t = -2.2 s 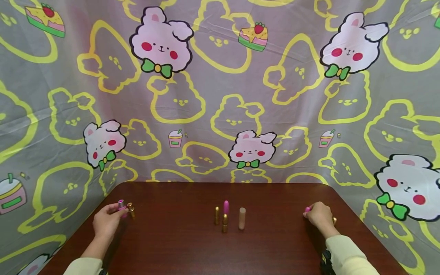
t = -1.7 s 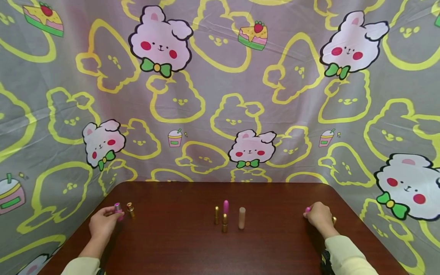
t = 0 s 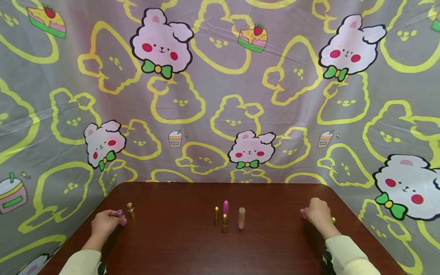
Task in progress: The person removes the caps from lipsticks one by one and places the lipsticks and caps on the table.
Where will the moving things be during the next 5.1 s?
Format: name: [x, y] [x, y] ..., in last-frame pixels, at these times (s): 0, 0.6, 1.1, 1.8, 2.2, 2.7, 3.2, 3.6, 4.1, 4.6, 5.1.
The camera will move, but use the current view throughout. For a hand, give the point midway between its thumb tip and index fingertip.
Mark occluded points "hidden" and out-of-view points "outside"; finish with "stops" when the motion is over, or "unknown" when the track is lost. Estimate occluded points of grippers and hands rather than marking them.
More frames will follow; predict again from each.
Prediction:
beige lipstick body: [241, 225] [241, 225] [241, 225] [241, 225] [241, 225] [241, 225] [242, 217] [242, 208] [243, 202] [242, 194] [243, 185]
beige lipstick cap: [242, 214] [242, 214] [242, 214] [242, 213] [242, 213] [242, 213] [247, 206] [251, 198] [253, 193] [254, 187] [256, 180]
left hand: [122, 220] [121, 220] [121, 220] [120, 220] [120, 221] [121, 220] [121, 220] [121, 219] [121, 218] [118, 205] [134, 187]
right hand: [306, 213] [278, 203] [253, 210] [241, 215] [240, 216] [240, 217] [244, 211] [248, 202] [252, 195] [254, 187] [256, 180]

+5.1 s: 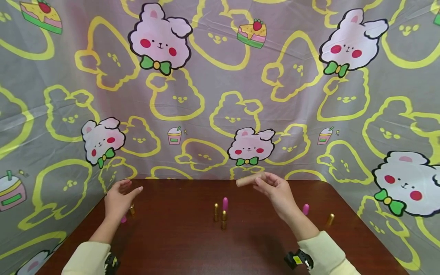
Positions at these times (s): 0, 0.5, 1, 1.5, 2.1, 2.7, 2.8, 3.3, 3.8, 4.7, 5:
beige lipstick body: [242, 182] [239, 174] [236, 169] [233, 167] [231, 168] [227, 170] [227, 170] [225, 172] [224, 173] [223, 176] [222, 176]
beige lipstick cap: [255, 177] [252, 173] [249, 169] [248, 168] [245, 168] [241, 170] [241, 170] [238, 171] [238, 172] [236, 175] [236, 176]
left hand: [133, 185] [162, 177] [179, 177] [194, 177] [214, 174] [225, 172] [226, 173] [228, 172] [227, 173] [226, 175] [226, 177]
right hand: [256, 178] [252, 173] [249, 170] [247, 168] [246, 169] [242, 170] [242, 170] [240, 172] [239, 172] stops

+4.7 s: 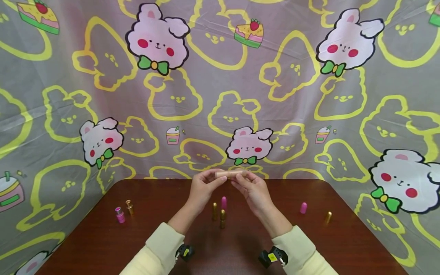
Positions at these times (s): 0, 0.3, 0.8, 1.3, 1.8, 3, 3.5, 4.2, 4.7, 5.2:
beige lipstick body: [221, 175] [221, 176] [220, 175] [219, 172] [200, 173] [174, 177] [164, 179] [154, 185] [149, 189] [143, 195]
beige lipstick cap: [234, 174] [234, 175] [234, 174] [244, 171] [259, 172] [274, 177] [283, 180] [293, 186] [303, 193] [311, 200]
left hand: [225, 175] [224, 176] [224, 176] [216, 174] [198, 174] [173, 176] [164, 179] [154, 185] [150, 188] [142, 195]
right hand: [235, 173] [235, 174] [235, 173] [246, 170] [259, 170] [275, 177] [284, 179] [294, 185] [302, 193] [313, 199]

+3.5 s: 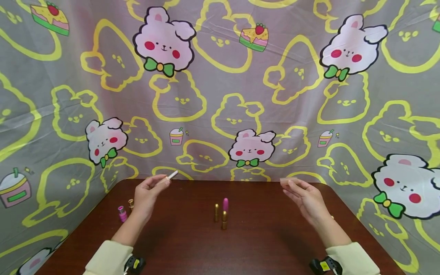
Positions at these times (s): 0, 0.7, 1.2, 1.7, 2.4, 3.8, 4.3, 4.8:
beige lipstick body: [168, 179] [158, 184] [152, 188] [146, 194] [140, 201] [143, 206] stops
beige lipstick cap: [286, 182] [296, 188] [305, 196] [313, 203] [317, 210] [314, 217] stops
left hand: [167, 179] [157, 184] [153, 187] [145, 194] [139, 201] [140, 207] stops
right hand: [287, 181] [297, 187] [304, 195] [316, 202] [318, 212] [313, 220] [314, 222] [319, 215]

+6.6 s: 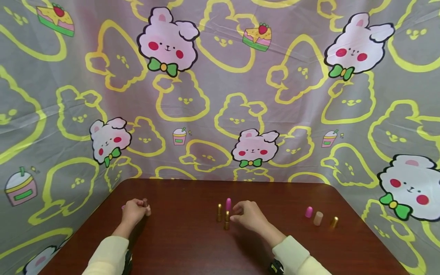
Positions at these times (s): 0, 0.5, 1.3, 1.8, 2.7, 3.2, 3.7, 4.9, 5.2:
gold lipstick body: [227, 225] [227, 225] [229, 225] [235, 218] [242, 201] [241, 192] [241, 184] [241, 169] [240, 168]
gold lipstick cap: [228, 215] [227, 215] [230, 215] [237, 208] [248, 193] [251, 186] [253, 180] [255, 168] [253, 168]
left hand: [145, 209] [145, 209] [145, 210] [144, 209] [146, 201] [147, 190] [163, 181] [211, 176] [218, 175]
right hand: [231, 216] [226, 218] [229, 218] [235, 212] [246, 198] [249, 189] [251, 181] [253, 170] [252, 169]

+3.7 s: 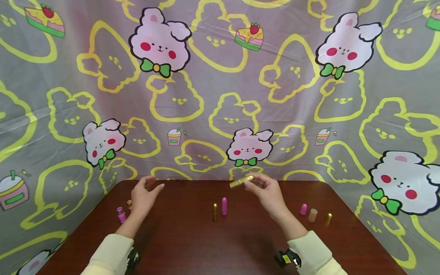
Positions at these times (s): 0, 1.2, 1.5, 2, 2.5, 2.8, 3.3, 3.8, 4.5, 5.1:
gold lipstick body: [236, 183] [235, 168] [234, 167] [231, 168] [228, 170] [227, 171] [227, 171] [222, 170] [210, 173] [199, 174]
gold lipstick cap: [247, 179] [248, 167] [247, 167] [244, 167] [241, 169] [240, 170] [239, 170] [248, 167] [256, 171] [270, 175]
left hand: [158, 182] [206, 175] [213, 175] [223, 173] [228, 173] [229, 172] [228, 172] [222, 172] [208, 174] [199, 175]
right hand: [246, 180] [246, 169] [245, 168] [242, 169] [239, 170] [238, 171] [237, 172] [244, 169] [254, 172] [268, 175]

